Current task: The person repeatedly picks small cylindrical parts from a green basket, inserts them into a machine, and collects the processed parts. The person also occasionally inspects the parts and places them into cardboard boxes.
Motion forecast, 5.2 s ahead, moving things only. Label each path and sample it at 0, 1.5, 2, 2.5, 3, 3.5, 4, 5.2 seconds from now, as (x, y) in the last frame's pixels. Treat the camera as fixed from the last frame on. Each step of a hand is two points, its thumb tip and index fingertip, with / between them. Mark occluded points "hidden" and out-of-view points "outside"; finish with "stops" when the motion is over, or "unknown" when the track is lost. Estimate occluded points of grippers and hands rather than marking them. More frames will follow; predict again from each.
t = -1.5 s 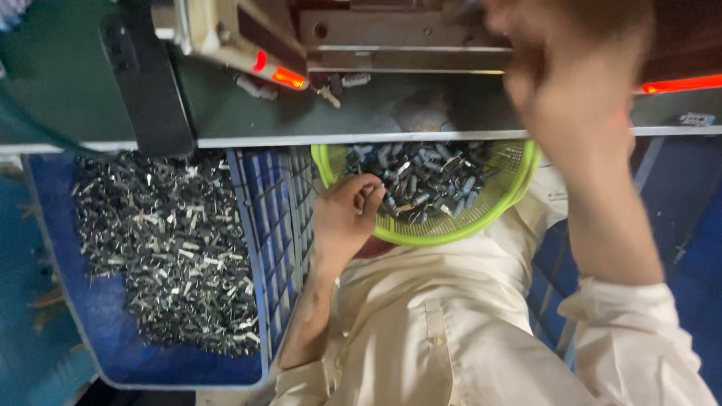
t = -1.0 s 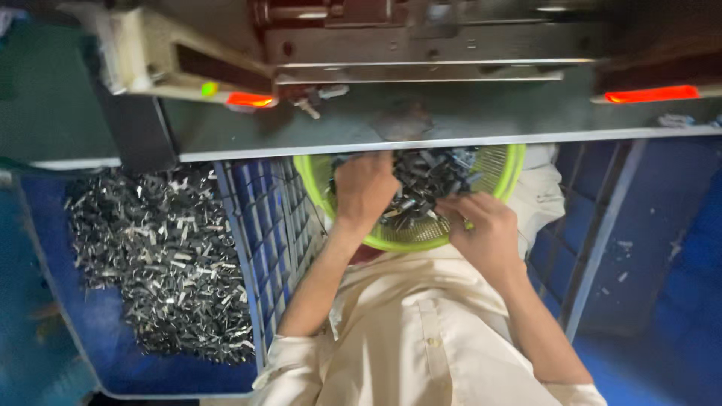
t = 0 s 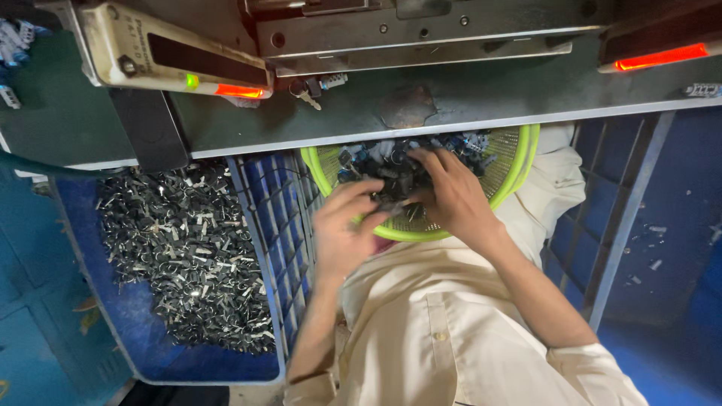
grey lock cylinder with blue end: (391, 209) (408, 195) hidden hidden hidden hidden hidden hidden
grey lock cylinder with blue end: hidden hidden hidden hidden hidden hidden (436, 194) (465, 156)
key with black head: hidden (393, 206) (349, 208) hidden hidden hidden hidden hidden
left hand: (357, 210)/(353, 209) (375, 222)/(385, 208) (339, 210)/(336, 199) (420, 202)/(409, 183) (404, 191)/(404, 173) (400, 207)/(401, 196) (395, 218)/(387, 193) (184, 314)/(205, 320)
right hand: (414, 198)/(411, 154) (411, 188)/(424, 177) unknown

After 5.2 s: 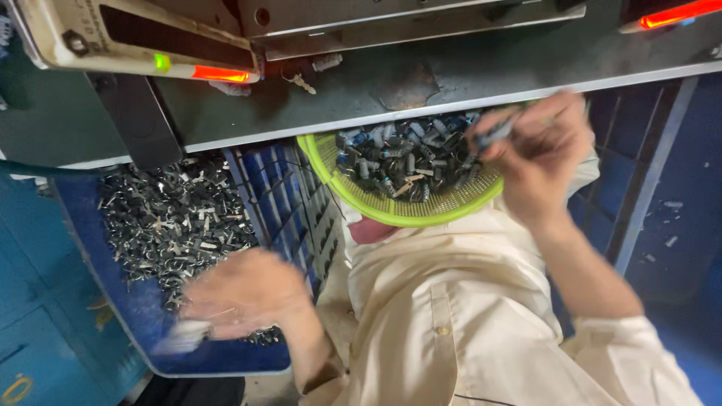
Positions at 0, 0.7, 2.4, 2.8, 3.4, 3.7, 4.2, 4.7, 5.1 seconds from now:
grey lock cylinder with blue end: hidden hidden (415, 184) (422, 176) (439, 185) (462, 166) hidden hidden hidden
left hand: (210, 309)/(233, 315) (377, 168)/(375, 157) (408, 187)/(415, 175) (401, 183)/(412, 169) (424, 191)/(424, 181) (398, 196)/(395, 194) (347, 190)/(357, 187) (335, 186)/(348, 185) (351, 185)/(365, 184)

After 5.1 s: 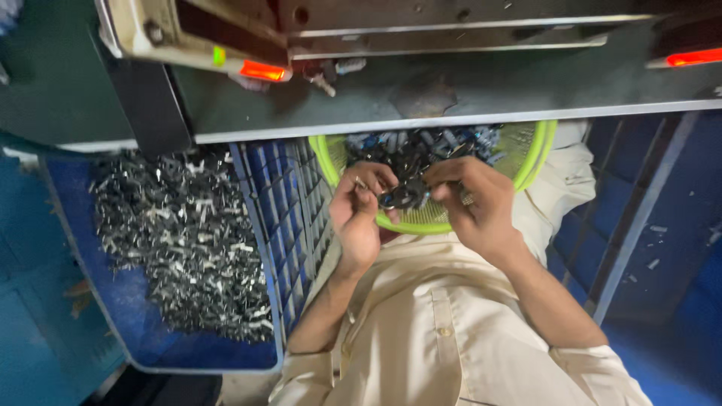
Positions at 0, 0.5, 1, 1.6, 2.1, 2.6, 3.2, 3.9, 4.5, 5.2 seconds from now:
grey lock cylinder with blue end: (389, 200) (424, 198) (442, 201) (501, 118) hidden hidden hidden hidden hidden hidden
grey lock cylinder with blue end: hidden hidden hidden hidden (406, 211) (433, 218) (444, 205) (455, 201) (430, 231) hidden
key with black head: hidden (405, 194) (419, 215) (384, 215) hidden hidden hidden hidden hidden hidden
left hand: (364, 188)/(376, 188) (414, 221)/(394, 199) (429, 214)/(424, 202) (397, 220)/(390, 204) (389, 204)/(384, 186) (392, 196)/(379, 180) (431, 216)/(421, 193) (300, 281)/(301, 281) (430, 240)/(436, 219) (376, 205)/(376, 186)
right hand: (431, 187)/(431, 177) (447, 199)/(448, 193) (446, 205)/(459, 187) (486, 132)/(527, 118) (416, 217)/(419, 178) (434, 217)/(437, 214) (456, 205)/(456, 192) (456, 207)/(458, 191) (446, 223)/(432, 218) (508, 11)/(506, 8)

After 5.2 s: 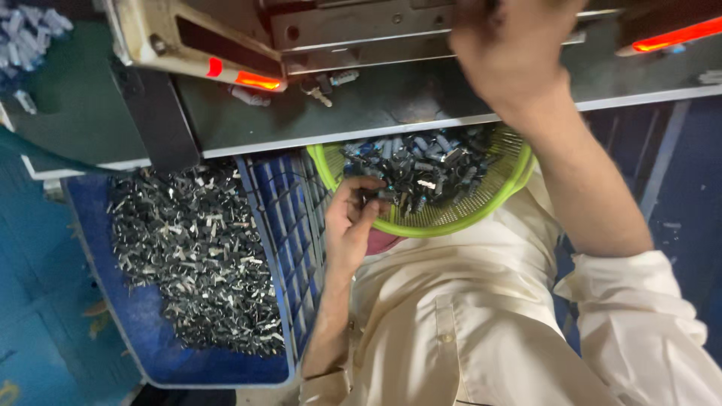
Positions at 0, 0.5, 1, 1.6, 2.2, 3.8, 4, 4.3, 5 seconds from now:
grey lock cylinder with blue end: (385, 195) (395, 200) (428, 193) hidden hidden hidden hidden hidden hidden
left hand: (376, 204)/(375, 186) (389, 196)/(381, 182) (401, 206)/(412, 195) (383, 184)/(377, 169) (380, 156)/(374, 150) (376, 226)/(391, 229) (380, 224)/(394, 228) (393, 221)/(397, 221) (421, 225)/(413, 220)
right hand: (481, 10)/(478, 8) (412, 195)/(422, 166) (427, 194)/(443, 180) (465, 23)/(479, 25) (470, 86)/(455, 76) unknown

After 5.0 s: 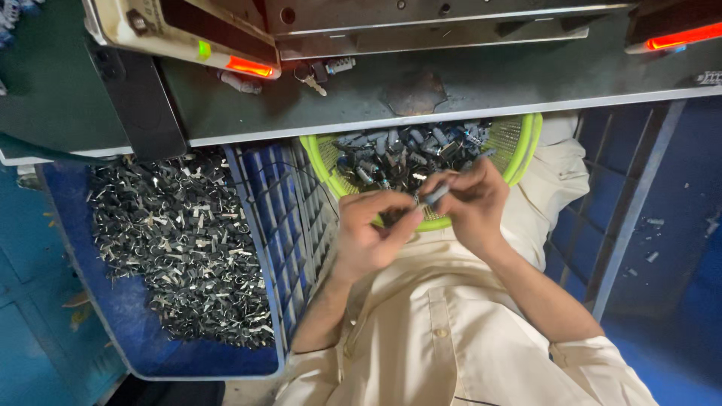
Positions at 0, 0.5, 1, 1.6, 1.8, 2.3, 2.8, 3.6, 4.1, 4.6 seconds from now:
grey lock cylinder with blue end: hidden hidden hidden hidden hidden (410, 184) (438, 191) hidden hidden hidden
left hand: (412, 221)/(403, 216) (393, 174)/(387, 166) (400, 173)/(394, 166) (335, 206)/(351, 200) (351, 203)/(353, 197) (410, 194)/(403, 181) (413, 206)/(423, 198) (402, 233)/(401, 233) (404, 228)/(400, 226) (405, 210)/(395, 196)
right hand: (432, 192)/(458, 180) (478, 7)/(472, 10) (495, 25)/(478, 23) (402, 195)/(385, 161) (386, 211)/(388, 161) (433, 199)/(427, 193) (433, 195)/(455, 179) (496, 24)/(497, 26) (519, 6)/outside (429, 200)/(431, 195)

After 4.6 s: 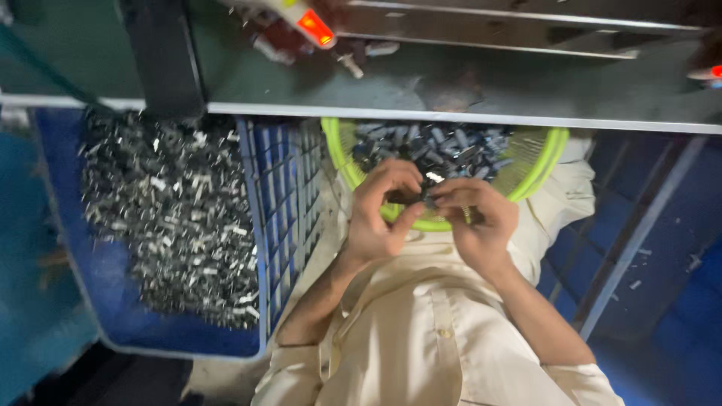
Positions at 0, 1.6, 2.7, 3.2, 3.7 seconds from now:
grey lock cylinder with blue end: hidden hidden (486, 176) (495, 159) hidden
key with black head: hidden hidden (459, 207) (397, 198) hidden
left hand: (422, 208)/(413, 193) (421, 136)/(442, 111) (458, 212)/(457, 200) (419, 190)/(427, 190) (410, 184)/(414, 184)
right hand: (442, 201)/(446, 197) outside (478, 172)/(493, 159) (494, 158)/(518, 146) (545, 10)/(549, 14)

